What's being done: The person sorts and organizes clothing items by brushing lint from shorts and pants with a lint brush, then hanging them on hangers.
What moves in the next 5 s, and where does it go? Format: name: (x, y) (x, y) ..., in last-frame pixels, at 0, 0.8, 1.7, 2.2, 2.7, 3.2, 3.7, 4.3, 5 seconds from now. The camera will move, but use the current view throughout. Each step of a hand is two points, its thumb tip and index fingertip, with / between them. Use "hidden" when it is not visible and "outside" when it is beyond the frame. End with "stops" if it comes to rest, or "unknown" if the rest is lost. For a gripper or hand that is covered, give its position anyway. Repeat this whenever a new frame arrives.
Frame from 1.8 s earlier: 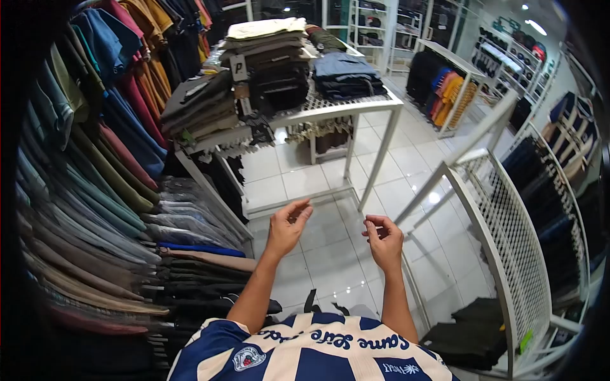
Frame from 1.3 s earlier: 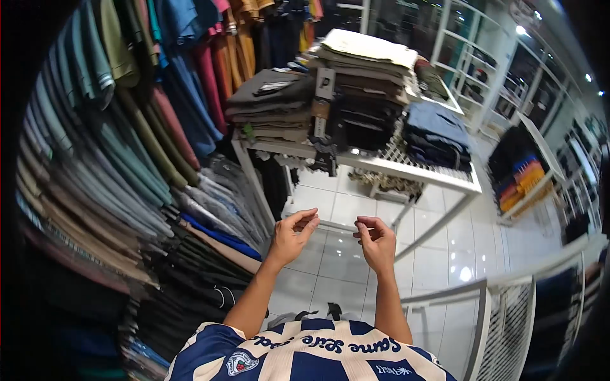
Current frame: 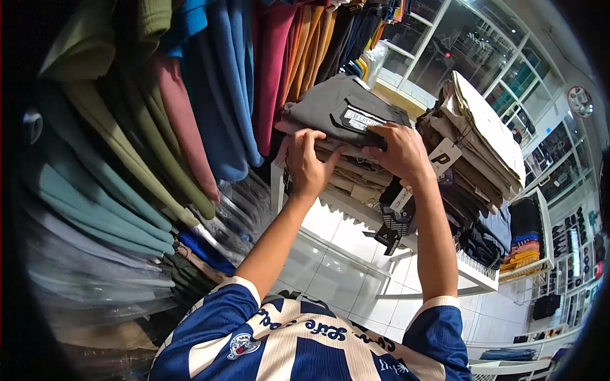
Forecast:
gray cargo shorts: (345, 114) (342, 146) (353, 263) outside hidden hidden outside stops
left hand: (340, 148)/(321, 134) (254, 140)/(290, 127) (313, 271)/(312, 243) outside outside outside outside stops
right hand: (368, 149)/(372, 127) (360, 209)/(373, 179) (381, 295)/(386, 285) outside unknown

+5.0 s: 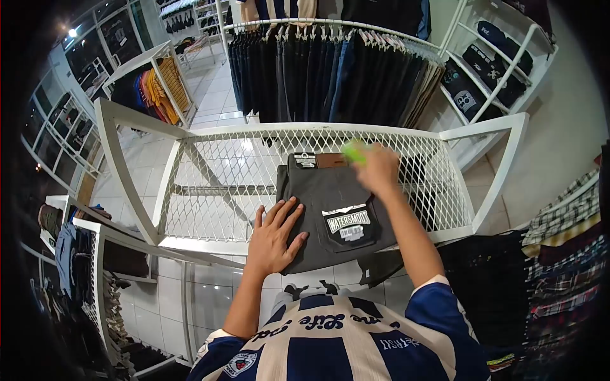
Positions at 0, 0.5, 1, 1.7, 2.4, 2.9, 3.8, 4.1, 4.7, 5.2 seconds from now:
gray cargo shorts: (332, 210) (333, 210) (334, 209) (340, 209) (335, 209) (336, 209) (337, 209) (337, 206) (333, 177) (342, 210)
green lint brush: (355, 153) (355, 158) (389, 156) (424, 199) (306, 277) (368, 169) (421, 195) (421, 195) (421, 195) (415, 186)
left hand: (305, 235)/(300, 206) (306, 235)/(301, 206) (305, 235)/(300, 206) (307, 235)/(303, 206) (287, 232)/(291, 214) unknown
right hand: (355, 169)/(354, 149) (354, 173)/(356, 153) (376, 168)/(381, 149) (411, 209)/(423, 192) (318, 280)/(303, 261) (368, 179)/(373, 160) (391, 215)/(407, 199) (388, 225)/(400, 196) (439, 147)/(433, 129) (409, 193)/(419, 173)

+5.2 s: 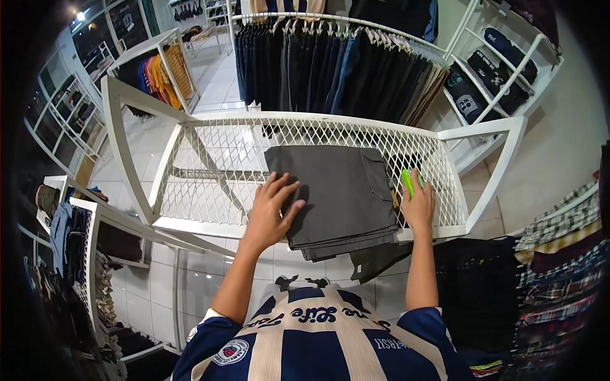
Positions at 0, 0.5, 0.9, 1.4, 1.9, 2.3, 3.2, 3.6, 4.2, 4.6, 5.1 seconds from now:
gray cargo shorts: (335, 198) (333, 197) (328, 193) (326, 194) (330, 192) (332, 194) (334, 198) (337, 197) (338, 196) (319, 150) (299, 180)
green lint brush: (410, 181) (384, 177) (358, 145) (358, 135) (325, 212) (345, 225) (418, 209) (421, 201) stops
left hand: (299, 202)/(293, 181) (300, 213)/(298, 187) (299, 212)/(296, 187) (301, 212)/(297, 186) (300, 211)/(298, 187) (301, 212)/(298, 186) (302, 212)/(298, 187) (319, 243)/(317, 210) (311, 210)/(327, 194) (219, 83)/(221, 71) (201, 194)/(187, 179)
right hand: (404, 188)/(415, 169) (376, 189)/(386, 169) (352, 160)/(354, 140) (346, 146)/(352, 126) (332, 219)/(333, 195) (356, 233)/(364, 207) (405, 216)/(414, 197) (409, 217)/(425, 204) (374, 233)/(390, 223) (415, 170)/(427, 158) (410, 163)/(422, 149)

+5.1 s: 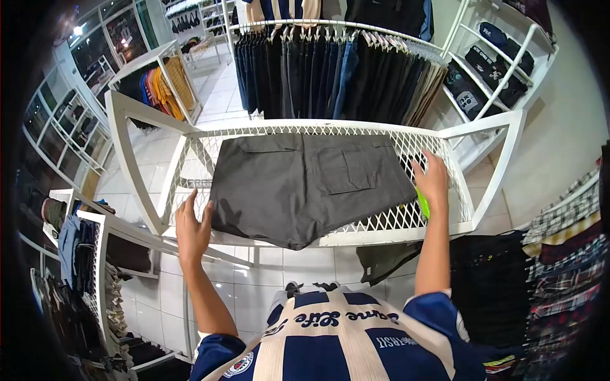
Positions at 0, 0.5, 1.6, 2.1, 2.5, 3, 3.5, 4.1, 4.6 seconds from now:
gray cargo shorts: (305, 186) (306, 184) (302, 183) (303, 182) (297, 184) (291, 185) stops
green lint brush: (422, 202) (363, 187) (376, 146) (378, 122) (337, 146) (313, 167) (288, 196) (230, 161) (280, 170)
left hand: (209, 203)/(195, 189) (301, 223)/(290, 197) stops
right hand: (413, 164)/(424, 148) (355, 196)/(366, 174) (373, 157)/(374, 142) (375, 132)/(375, 120) (337, 156)/(339, 138) (318, 170)/(324, 150) (282, 213)/(286, 190) (238, 175)/(237, 151) (288, 177)/(287, 157)

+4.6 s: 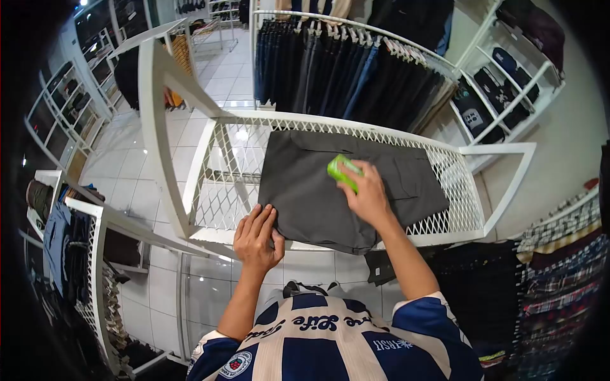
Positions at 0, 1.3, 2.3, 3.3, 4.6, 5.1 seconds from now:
gray cargo shorts: (348, 189) (376, 191) (372, 199) (427, 202) (368, 198) (362, 193)
green lint brush: (344, 172) (464, 202) (464, 202) (464, 202) (449, 198) (408, 197)
left hand: (273, 230)/(274, 210) (389, 240)/(386, 225) (340, 255)/(314, 245) (433, 179)/(414, 178) (363, 231)/(356, 207) (356, 229)/(355, 207)
right hand: (349, 180)/(350, 159) (438, 201)/(446, 198) (425, 182)/(427, 170) (453, 217)/(448, 204) (440, 204)/(448, 187) (405, 212)/(406, 192)

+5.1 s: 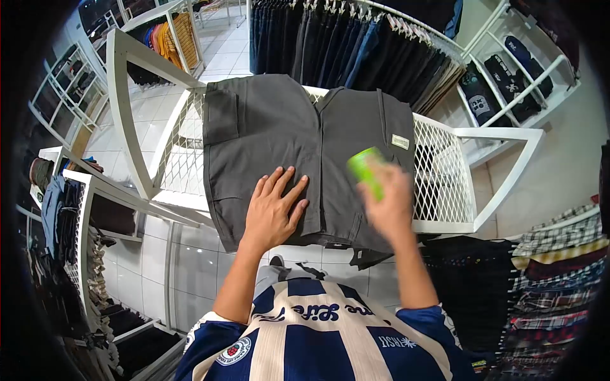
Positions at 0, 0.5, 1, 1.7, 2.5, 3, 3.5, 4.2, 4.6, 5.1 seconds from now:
gray cargo shorts: (315, 162) (309, 160) (313, 160) (306, 154) (292, 145) (298, 145) (307, 157) (314, 169) stops
green lint brush: (367, 170) (329, 169) (365, 105) (299, 137) (260, 66) (230, 115) (234, 183) (428, 183) (438, 206) (439, 200)
left hand: (304, 202)/(305, 176) (303, 203)/(304, 177) (304, 201)/(303, 180) (261, 196)/(254, 175) (243, 198)/(225, 175) (229, 200)/(220, 180) (222, 204)/(218, 184) (221, 203)/(217, 182) (220, 201)/(219, 182) (224, 228)/(221, 224)
right hand: (365, 189)/(368, 165) (349, 176)/(351, 149) (371, 120)/(368, 107) (316, 159)/(303, 135) (261, 82)/(255, 65) (240, 126)/(230, 109) (253, 183)/(247, 161) (412, 190)/(423, 177) (429, 210)/(443, 197) (413, 230)/(417, 233)

